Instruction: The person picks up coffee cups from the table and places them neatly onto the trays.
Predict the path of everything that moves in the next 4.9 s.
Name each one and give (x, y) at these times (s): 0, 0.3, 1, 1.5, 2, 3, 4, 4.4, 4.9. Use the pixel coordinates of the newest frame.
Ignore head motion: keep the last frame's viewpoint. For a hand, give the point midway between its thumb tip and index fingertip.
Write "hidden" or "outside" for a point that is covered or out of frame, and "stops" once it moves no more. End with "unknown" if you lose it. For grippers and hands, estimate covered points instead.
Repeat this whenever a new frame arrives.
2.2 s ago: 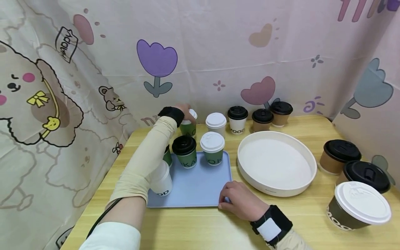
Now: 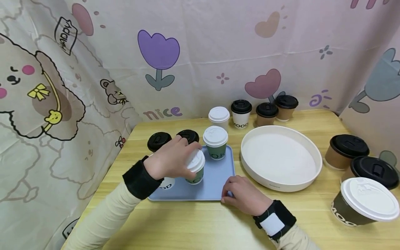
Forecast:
left hand: (193, 163) (191, 169) (191, 170) (188, 168) (191, 160) (216, 116) (219, 116) stops

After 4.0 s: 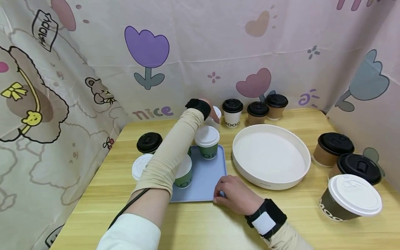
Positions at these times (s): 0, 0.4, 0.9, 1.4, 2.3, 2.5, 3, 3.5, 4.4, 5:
white paper cup with white lid: (214, 117) (215, 117) (214, 115) (213, 108) (217, 119) (213, 131) (209, 151) (208, 163) (209, 166) (212, 167)
left hand: (210, 115) (212, 115) (210, 113) (213, 97) (216, 112) (211, 125) (207, 147) (205, 158) (207, 165) (211, 166)

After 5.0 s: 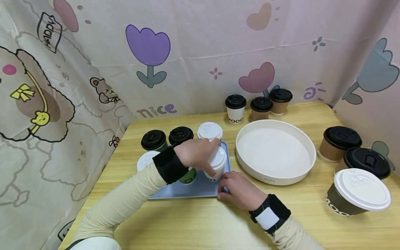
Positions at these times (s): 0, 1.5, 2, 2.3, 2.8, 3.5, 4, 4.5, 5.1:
black paper cup with white lid: (356, 193) (356, 193) (356, 193) (356, 193) (356, 193) (350, 191) (342, 169) (292, 147) (278, 152)
left hand: (214, 162) (248, 167) (244, 164) (250, 169) (263, 175) (262, 178) (254, 176) (252, 174) (252, 173)
right hand: (215, 198) (218, 193) (220, 191) (234, 201) (300, 189) (351, 184) (344, 164) (291, 144) (273, 147)

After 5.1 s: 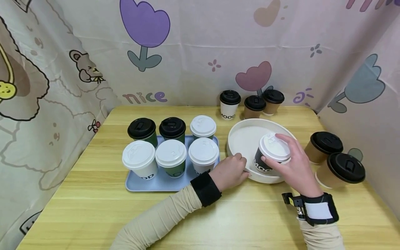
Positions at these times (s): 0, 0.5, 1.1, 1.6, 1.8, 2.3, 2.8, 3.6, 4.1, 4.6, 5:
black paper cup with white lid: (272, 153) (271, 154) (259, 136) (251, 125) (247, 123) stops
right hand: (268, 147) (266, 149) (256, 132) (248, 117) (245, 115) (243, 115) (243, 114) (263, 147) (307, 144) (356, 148) (344, 160)

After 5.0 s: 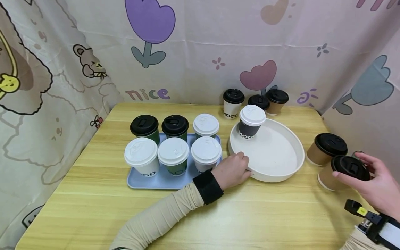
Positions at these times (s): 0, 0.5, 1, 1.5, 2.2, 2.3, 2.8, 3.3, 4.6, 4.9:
brown paper cup with black lid: (343, 174) (342, 174) (347, 173) (335, 168) (323, 152) (318, 152) (291, 149) (285, 150) (266, 149) (260, 144)
right hand: (349, 162) (345, 167) (351, 164) (338, 160) (324, 150) (318, 150) (288, 149) (281, 150) (264, 150) (256, 144)

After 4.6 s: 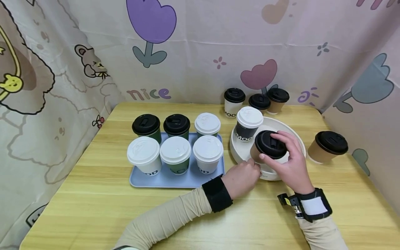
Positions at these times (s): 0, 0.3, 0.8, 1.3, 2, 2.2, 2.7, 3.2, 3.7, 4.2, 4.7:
brown paper cup with black lid: (268, 147) (262, 143) (256, 140) (252, 143) stops
right hand: (266, 148) (257, 143) (251, 139) (247, 140) unknown

